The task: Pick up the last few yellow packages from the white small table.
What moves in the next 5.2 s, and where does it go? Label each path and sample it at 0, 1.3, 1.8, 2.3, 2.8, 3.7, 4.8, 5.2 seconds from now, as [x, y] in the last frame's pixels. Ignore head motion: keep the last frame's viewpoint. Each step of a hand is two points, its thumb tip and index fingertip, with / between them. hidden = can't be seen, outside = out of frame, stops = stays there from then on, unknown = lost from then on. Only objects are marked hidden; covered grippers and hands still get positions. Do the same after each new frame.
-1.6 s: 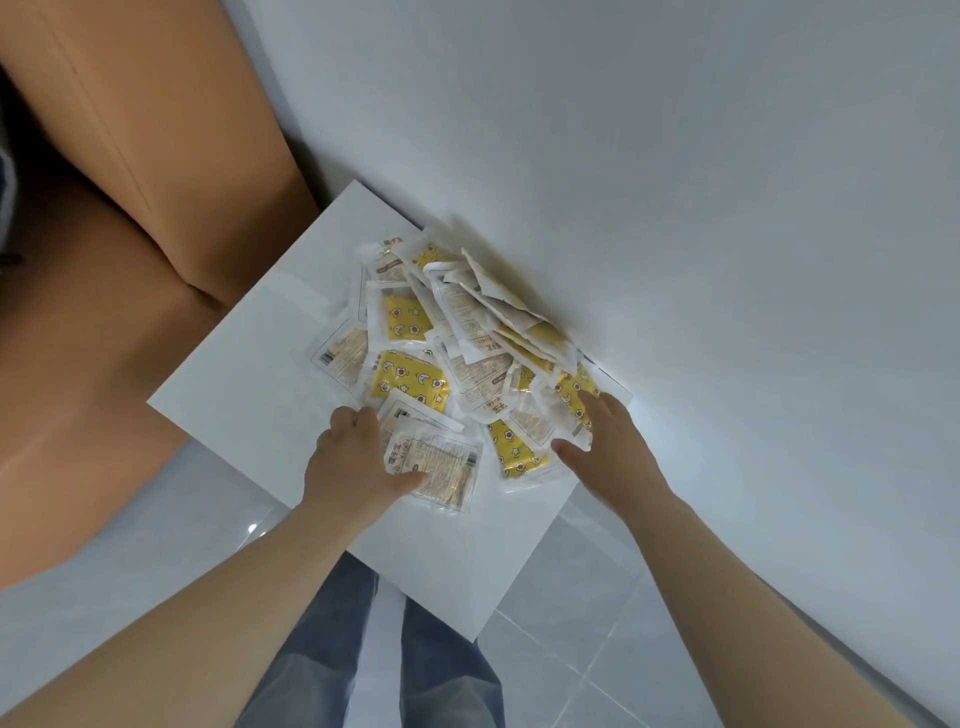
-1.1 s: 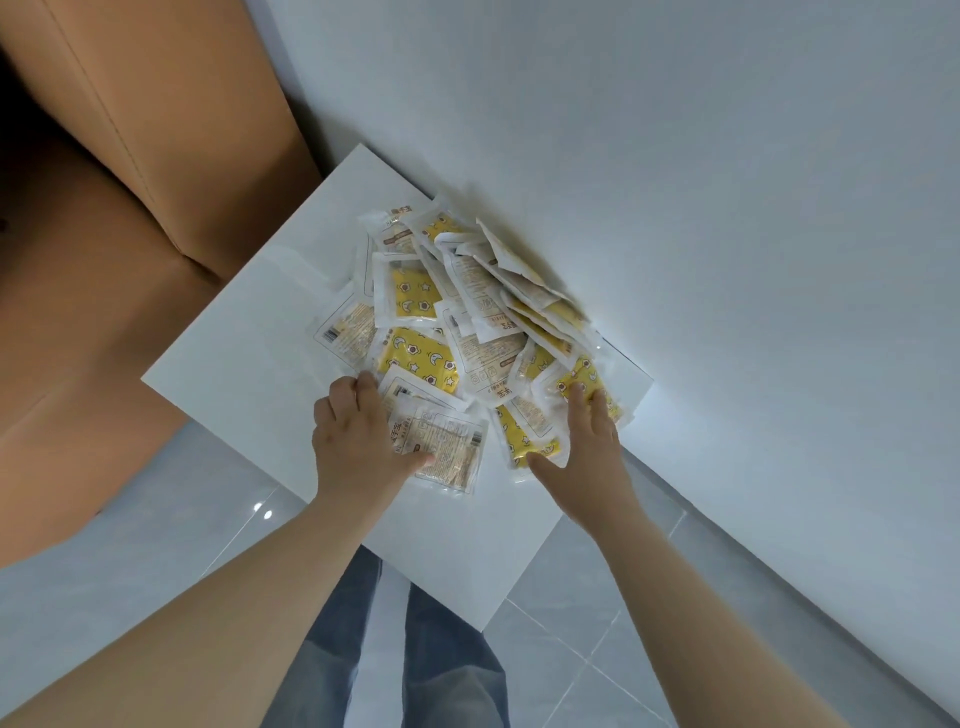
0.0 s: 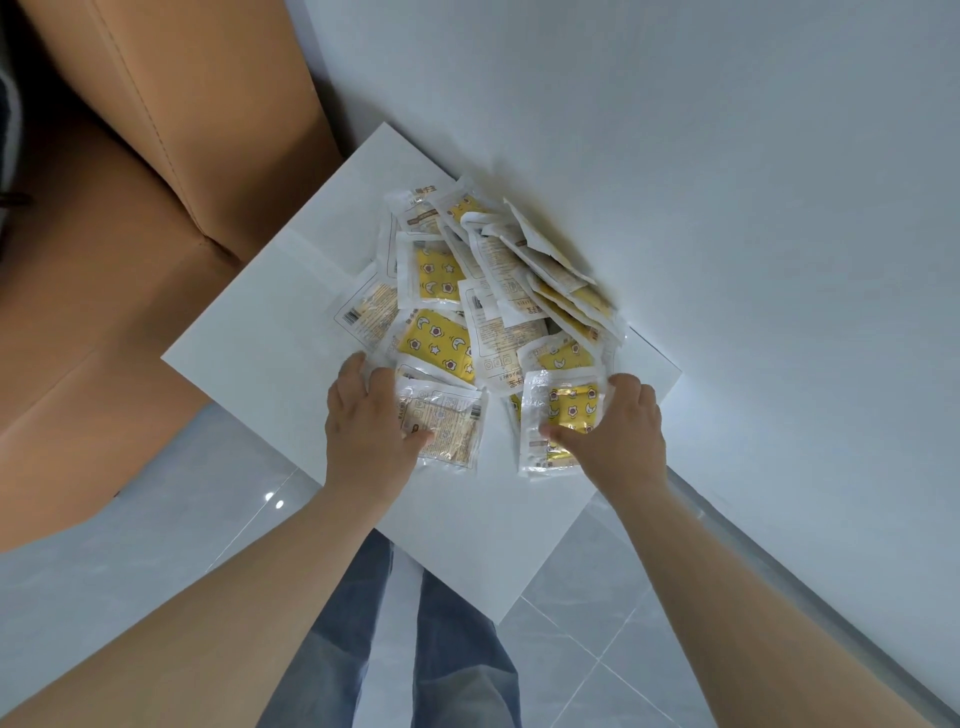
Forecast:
bunch of yellow and white packages: [435, 420] [412, 402] [385, 431] [381, 396] hidden hidden hidden hidden
bunch of yellow and white packages: [564, 413] [545, 426] [554, 448] [667, 422] hidden hidden hidden hidden
left hand: [429, 429]/[391, 378] [418, 402]/[385, 386] [391, 429]/[358, 404] [389, 399]/[325, 349] unknown
right hand: [542, 424]/[610, 377] [545, 426]/[572, 431] [560, 455]/[559, 459] [676, 461]/[702, 486] unknown

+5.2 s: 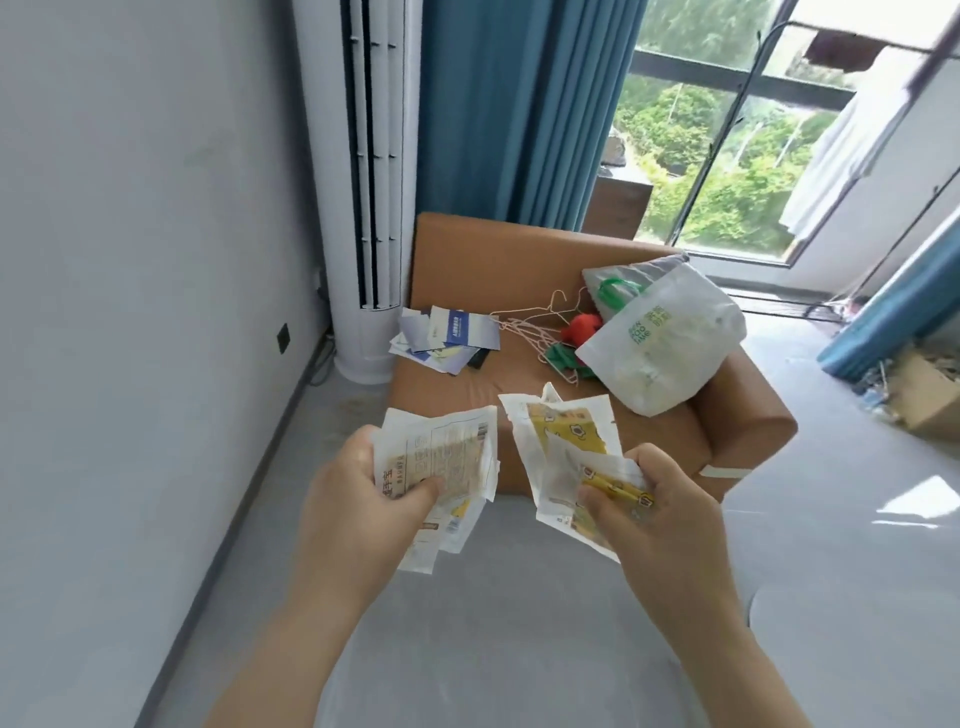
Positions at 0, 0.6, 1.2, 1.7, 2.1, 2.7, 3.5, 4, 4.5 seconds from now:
bunch of yellow and white packages: [438, 470] [657, 372] [755, 340] [801, 336] [887, 350] outside outside outside outside
bunch of yellow and white packages: [574, 462] [754, 402] [826, 366] [867, 368] [954, 384] outside outside outside outside
left hand: [435, 480]/[419, 455] [653, 380]/[656, 356] [745, 342]/[748, 330] [790, 335]/[791, 328] [876, 347]/[877, 341] [952, 348]/[948, 338] outside outside outside
right hand: [582, 489]/[618, 501] [759, 415]/[780, 421] [831, 377]/[848, 385] [865, 375]/[882, 384] [953, 391]/outside outside outside outside outside

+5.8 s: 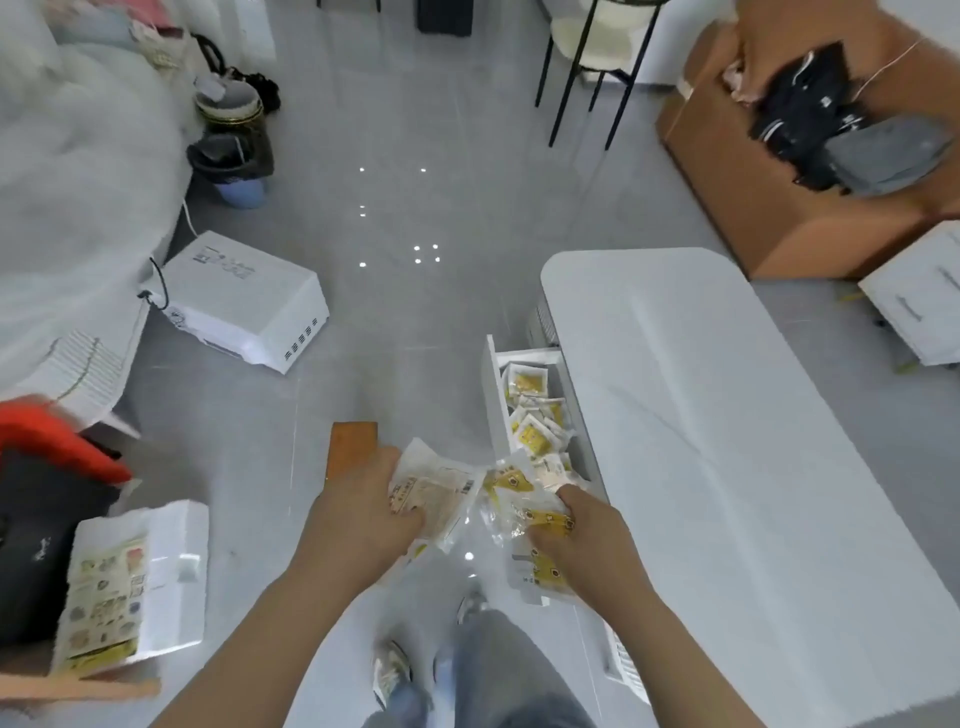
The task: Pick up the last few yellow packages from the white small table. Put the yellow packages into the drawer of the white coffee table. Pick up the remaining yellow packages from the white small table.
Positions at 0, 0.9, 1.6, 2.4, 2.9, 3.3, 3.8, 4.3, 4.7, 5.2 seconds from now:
bunch of yellow and white packages: [434, 492] [524, 382] [518, 364] [529, 391] [526, 386] [526, 386] [526, 386] [526, 386] [526, 386] hidden
bunch of yellow and white packages: [526, 521] [622, 395] [592, 375] [560, 417] [546, 399] [547, 384] [554, 380] [554, 389] [554, 389] hidden
left hand: [416, 506]/[415, 471] [553, 329]/[552, 317] [540, 307]/[542, 299] [539, 367]/[537, 357] [513, 368]/[516, 362] [510, 368]/[516, 363] [518, 360]/[520, 355] [572, 280]/[579, 273] [686, 214]/[698, 198] [956, 190]/outside
right hand: [540, 528]/[561, 528] [629, 398]/[650, 400] [602, 381]/[608, 377] [563, 421]/[567, 423] [551, 404]/[554, 404] [554, 390]/[565, 391] [560, 392]/[566, 391] [617, 317]/[625, 317] [740, 253]/[754, 249] outside

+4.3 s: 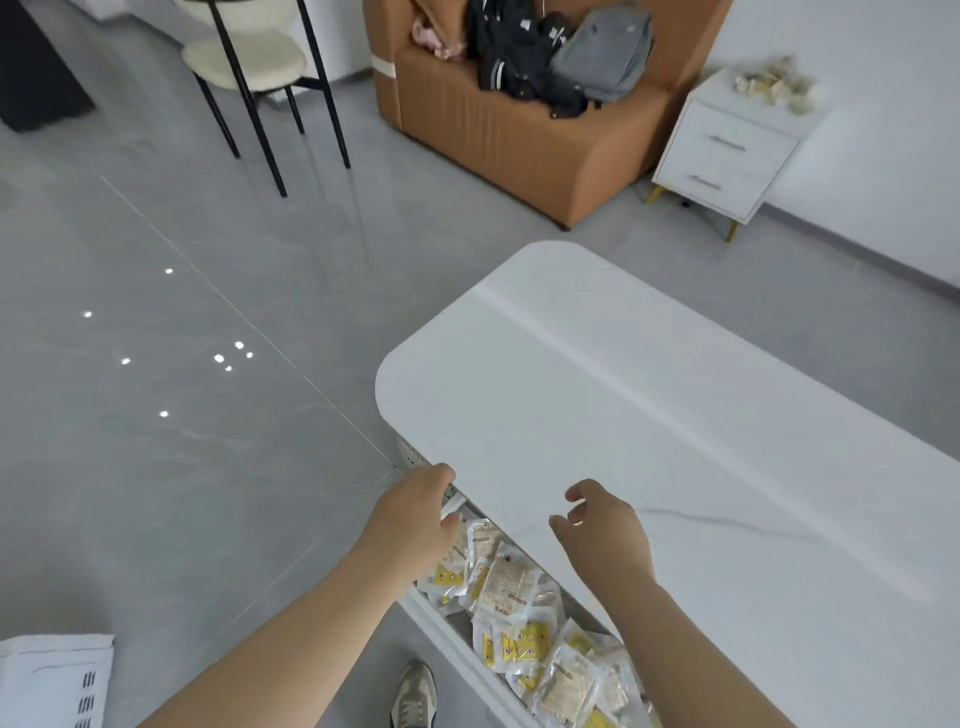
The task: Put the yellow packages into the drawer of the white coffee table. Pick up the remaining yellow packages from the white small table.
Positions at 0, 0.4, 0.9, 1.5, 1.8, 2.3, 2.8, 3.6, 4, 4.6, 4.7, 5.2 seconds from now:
left hand: [454, 504]/[453, 472] [674, 448]/[656, 373] unknown
right hand: [560, 515]/[566, 494] [856, 483]/[857, 438] unknown

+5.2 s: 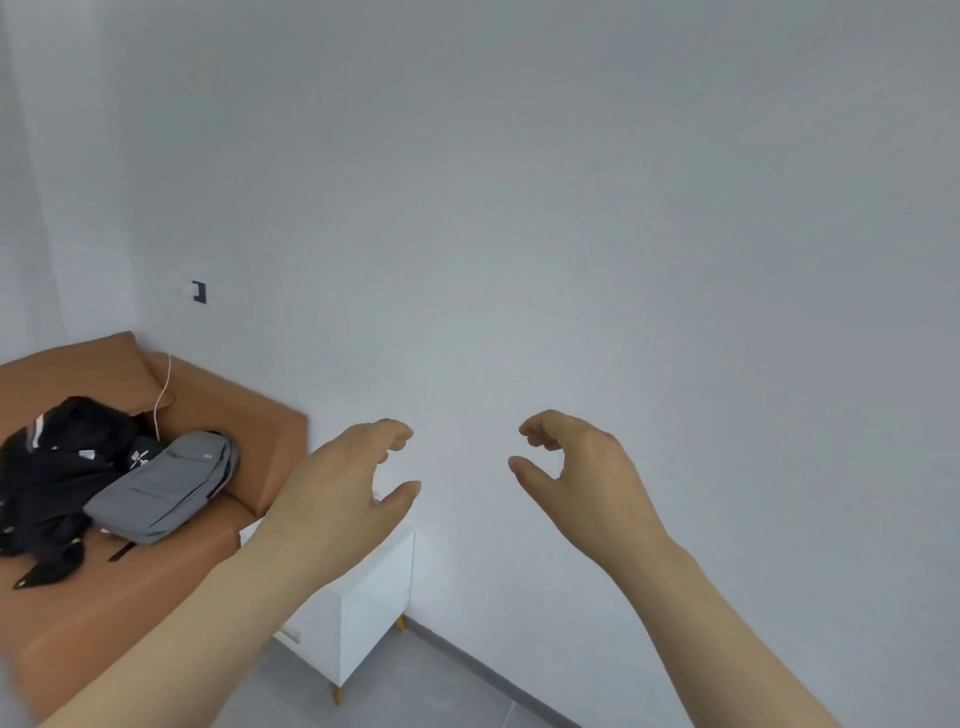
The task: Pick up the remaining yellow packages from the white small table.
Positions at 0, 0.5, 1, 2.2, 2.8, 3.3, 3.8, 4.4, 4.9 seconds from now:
bunch of yellow and white packages: hidden hidden [342, 522] [342, 522] [342, 522] [342, 522] [343, 522] [339, 527] [319, 542]
left hand: [416, 479]/[416, 432] [364, 421]/[362, 397] [313, 400]/[314, 385] [331, 429]/[332, 426] [331, 486]/[324, 485] [340, 511]/[318, 497] [344, 522]/[321, 501] [335, 522]/[324, 521] [314, 536]/[307, 534]
right hand: [516, 454]/[519, 426] [428, 413]/[430, 400] [368, 401]/[371, 394] [374, 432]/[378, 429] [367, 487]/[377, 486] [364, 516]/[378, 513] [358, 537]/[379, 529] [369, 528]/[375, 525] [351, 536]/[354, 537]

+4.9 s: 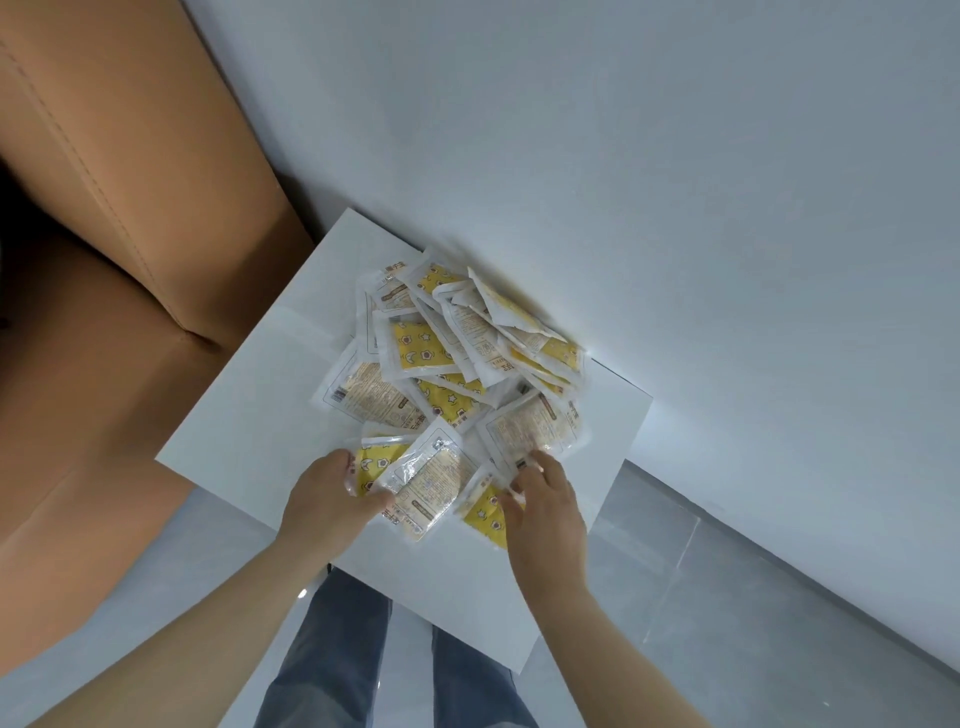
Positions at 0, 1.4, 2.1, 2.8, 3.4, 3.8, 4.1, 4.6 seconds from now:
bunch of yellow and white packages: [410, 476] [420, 467] [409, 438] [387, 466] [336, 476] [570, 525] hidden hidden
bunch of yellow and white packages: [504, 488] [479, 514] [491, 497] [506, 500] [553, 540] outside hidden hidden
left hand: [395, 489]/[370, 476] [435, 461]/[410, 439] [410, 425]/[380, 398] [391, 456]/[367, 453] [317, 471]/[240, 471] unknown
right hand: [503, 488]/[510, 479] [468, 480]/[517, 451] [491, 460]/[520, 453] [510, 471]/[543, 476] [573, 506]/[649, 554] outside unknown

